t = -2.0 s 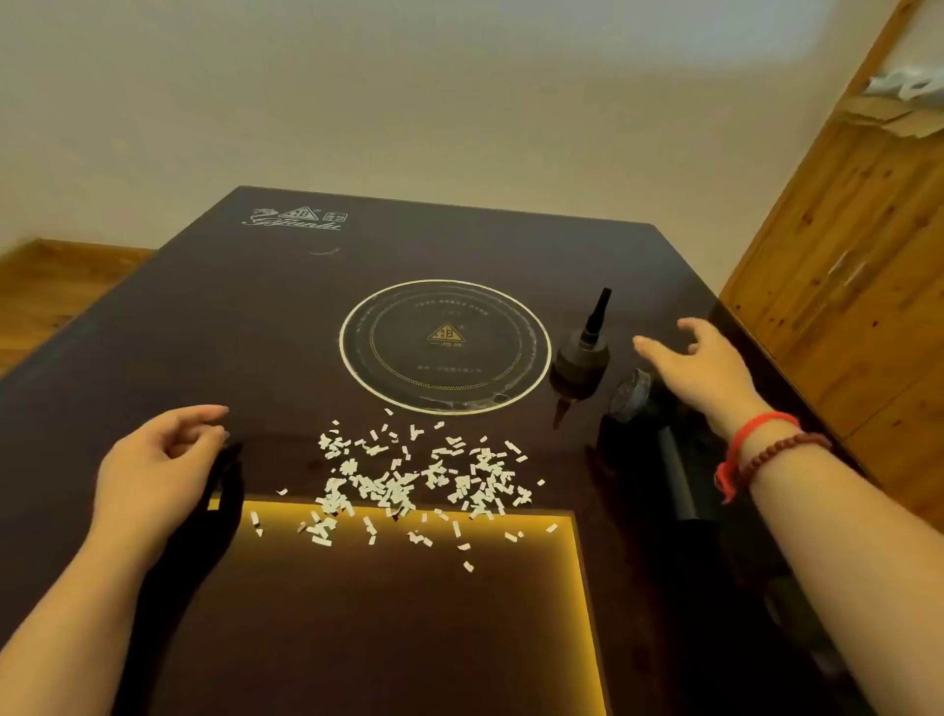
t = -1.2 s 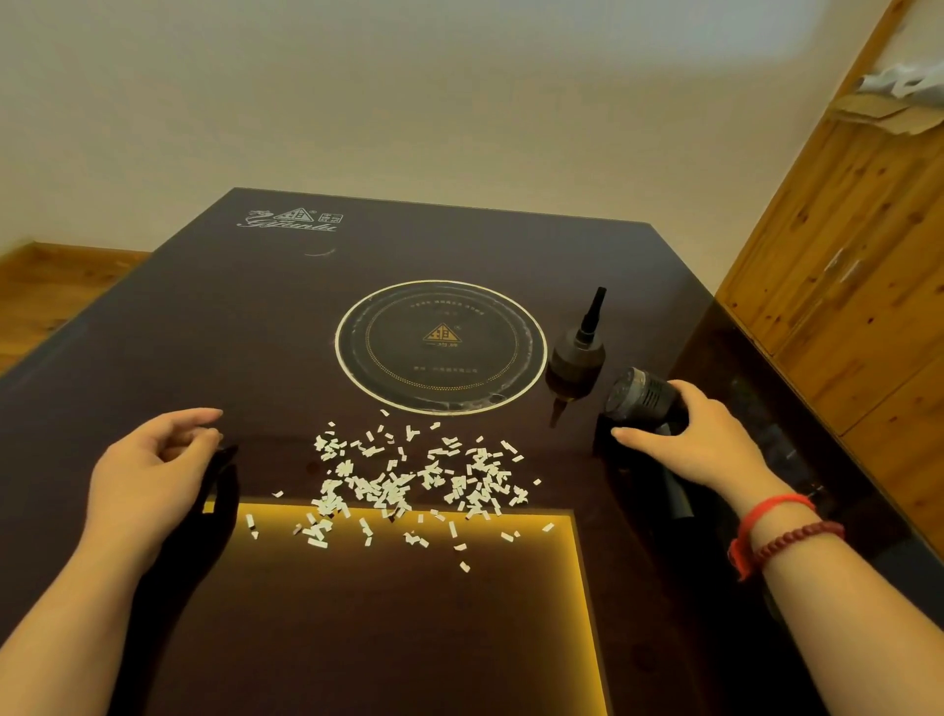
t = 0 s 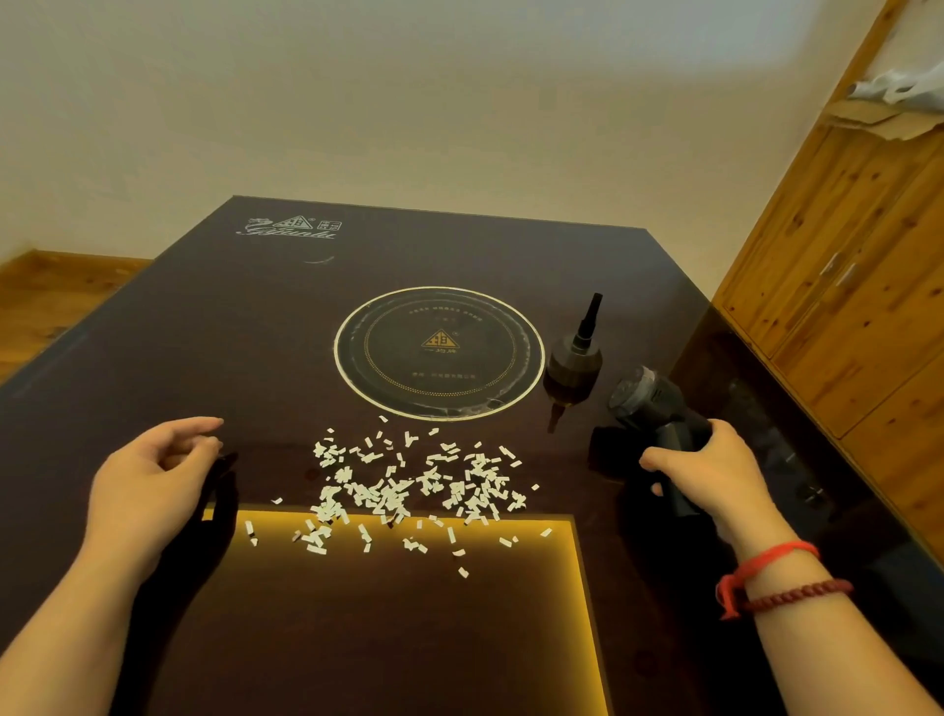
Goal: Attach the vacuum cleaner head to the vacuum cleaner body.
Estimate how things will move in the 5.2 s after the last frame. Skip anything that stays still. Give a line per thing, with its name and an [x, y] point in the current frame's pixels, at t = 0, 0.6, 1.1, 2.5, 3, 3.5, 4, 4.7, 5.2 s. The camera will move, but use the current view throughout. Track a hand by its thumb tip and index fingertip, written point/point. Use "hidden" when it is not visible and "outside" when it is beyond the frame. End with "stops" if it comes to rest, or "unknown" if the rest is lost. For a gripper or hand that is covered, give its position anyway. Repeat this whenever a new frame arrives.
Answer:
black handheld vacuum cleaner body: [665, 424] [616, 402] [607, 421] [600, 410] [581, 372] [586, 370] [561, 389] [545, 389] [554, 393]
translucent vacuum head with black nozzle: [575, 359] [575, 359] [575, 359] [425, 333] [400, 373] [431, 351] [400, 353] [439, 380] [452, 385]
left hand: [210, 434]/[220, 421] [276, 356]/[269, 319] [554, 368]/[548, 297] [450, 313]/[450, 321] [396, 331]/[429, 359] [476, 378]/[446, 335] [410, 345]/[444, 341] [444, 365]/[464, 362] [478, 392]/[481, 379]
right hand: [637, 460]/[672, 437] [583, 427]/[597, 400] [575, 454]/[584, 433] [561, 447]/[593, 404] [526, 432]/[576, 353] [535, 421]/[580, 343] [516, 451]/[589, 334] [549, 421]/[595, 340] [547, 427]/[593, 337]

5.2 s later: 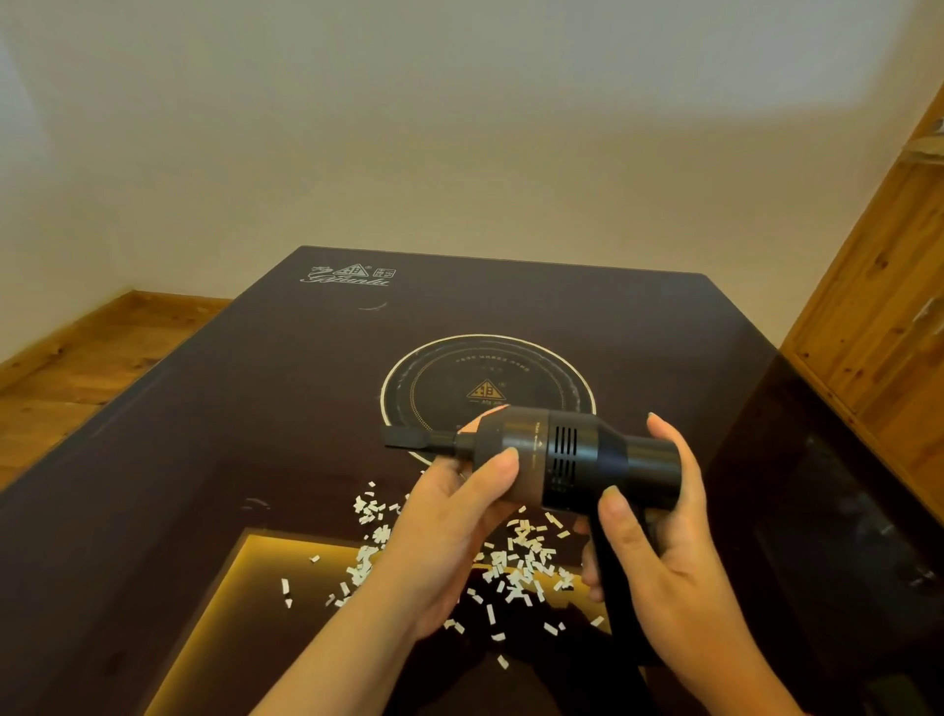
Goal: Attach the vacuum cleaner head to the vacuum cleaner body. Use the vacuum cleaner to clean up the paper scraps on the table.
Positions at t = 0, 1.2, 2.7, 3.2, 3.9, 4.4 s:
black handheld vacuum cleaner body: [609, 477] [604, 482] [590, 489] [578, 482] [624, 465] [672, 420]
translucent vacuum head with black nozzle: [496, 450] [493, 455] [477, 463] [467, 458] [526, 435] [572, 398]
left hand: [524, 463]/[527, 442] [531, 486]/[532, 447] [533, 507]/[500, 420] [525, 488]/[499, 434] [465, 431]/[443, 402] [222, 433]/[232, 416]
right hand: [600, 515]/[653, 410] [580, 526]/[627, 418] [566, 535]/[613, 420] [534, 555]/[668, 417] [584, 523]/[654, 456] [638, 483]/[730, 409]

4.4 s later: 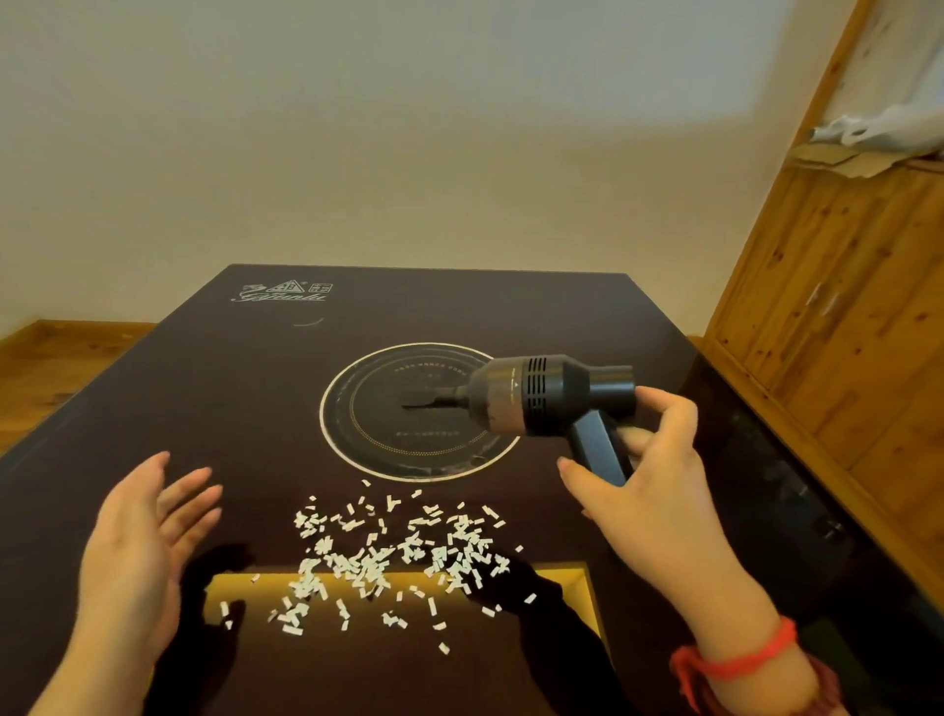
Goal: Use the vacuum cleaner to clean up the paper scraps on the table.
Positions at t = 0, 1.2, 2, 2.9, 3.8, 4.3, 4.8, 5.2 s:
black handheld vacuum cleaner body: [577, 407] [569, 440] [570, 443] [573, 443] [599, 447] [617, 452] [644, 458] [644, 454]
translucent vacuum head with black nozzle: [491, 396] [492, 434] [493, 436] [495, 436] [528, 439] [545, 449] [569, 461] [570, 461]
left hand: [149, 461]/[160, 444] [163, 473]/[170, 456] stops
right hand: [554, 467]/[621, 394] [554, 501]/[603, 423] [554, 502]/[606, 426] [559, 506]/[608, 429] [582, 495]/[657, 402] [604, 502]/[671, 417] [632, 515]/[673, 427] [635, 513]/[665, 433]

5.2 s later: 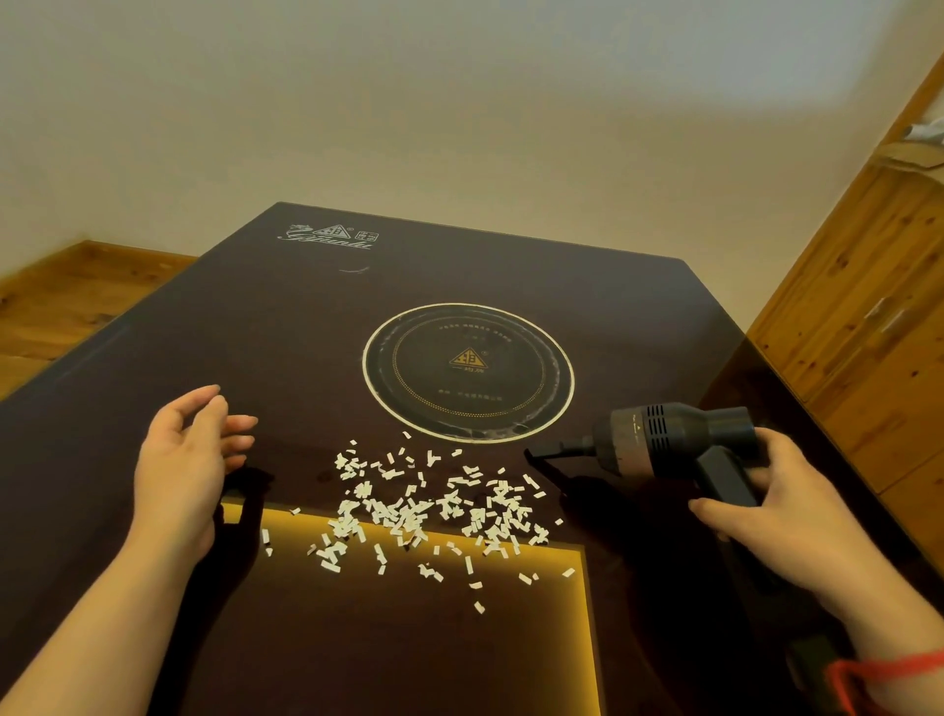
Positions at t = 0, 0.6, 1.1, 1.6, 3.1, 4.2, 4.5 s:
black handheld vacuum cleaner body: [701, 446] [682, 440] [674, 437] [711, 449] [734, 477] [773, 514] [780, 531]
translucent vacuum head with black nozzle: [618, 443] [598, 441] [589, 441] [623, 448] [642, 472] [667, 501] [673, 513]
right hand: [684, 504]/[726, 427] [668, 495]/[696, 405] [662, 491]/[689, 396] [696, 508]/[730, 412] [720, 544]/[753, 440] [741, 592]/[789, 478] [737, 614]/[793, 489]

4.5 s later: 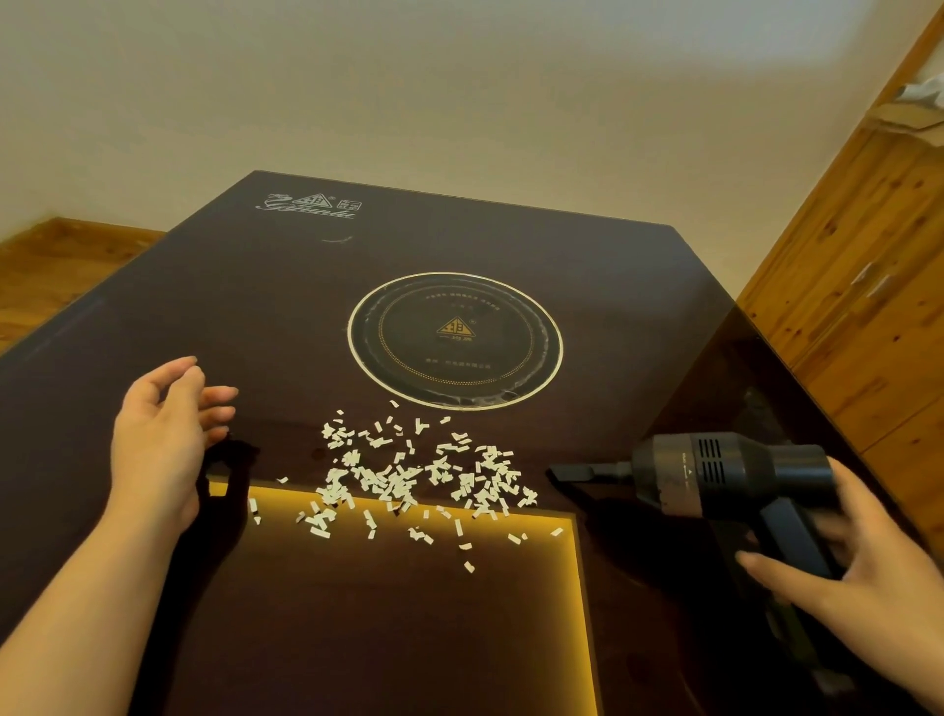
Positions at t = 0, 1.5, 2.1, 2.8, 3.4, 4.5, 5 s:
black handheld vacuum cleaner body: [763, 486] [790, 587] [767, 580] [767, 537] [753, 531] [744, 537] [726, 516]
translucent vacuum head with black nozzle: [659, 472] [662, 546] [642, 546] [651, 510] [641, 502] [634, 506] [622, 487]
right hand: [719, 565]/[777, 445] [738, 679]/[808, 522] [717, 677]/[793, 505] [721, 619]/[792, 473] [712, 607]/[779, 471] [699, 600]/[771, 479] [684, 580]/[747, 462]

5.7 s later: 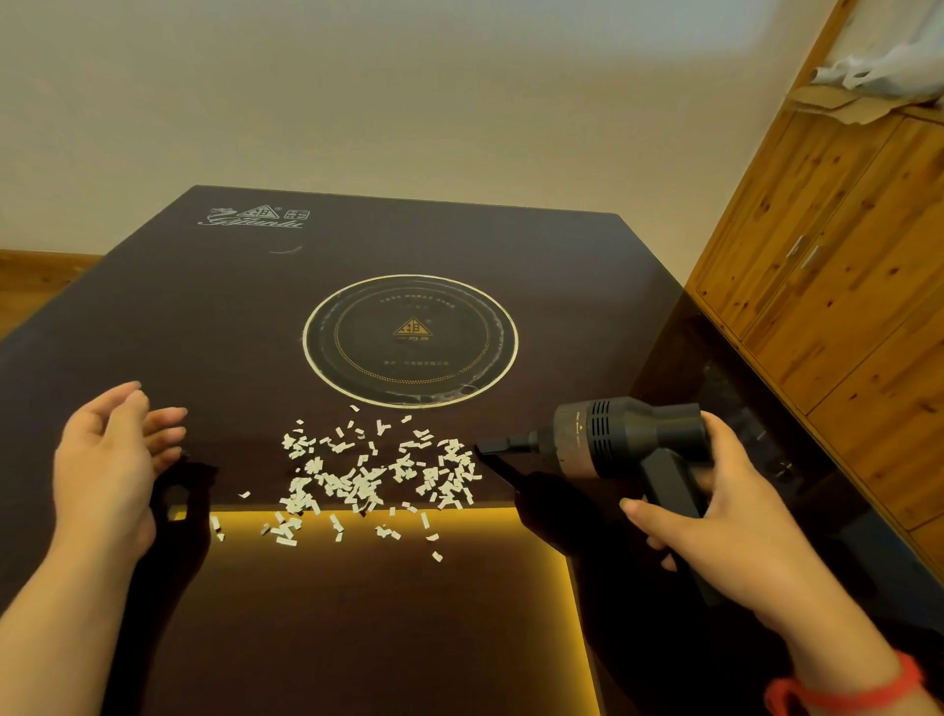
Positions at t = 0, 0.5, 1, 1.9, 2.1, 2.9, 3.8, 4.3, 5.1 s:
black handheld vacuum cleaner body: [646, 449] [634, 439] [623, 432] [650, 455] [656, 463] [667, 490] [665, 508] [654, 518] [640, 522]
translucent vacuum head with black nozzle: [561, 440] [550, 431] [540, 426] [562, 447] [567, 454] [570, 478] [565, 497] [552, 507] [536, 515]
right hand: [618, 509]/[657, 407] [608, 497]/[645, 398] [595, 488]/[631, 394] [619, 519]/[660, 407] [625, 531]/[670, 418] [632, 573]/[680, 439] [623, 595]/[680, 456] [602, 610]/[665, 457] [594, 615]/[646, 455]

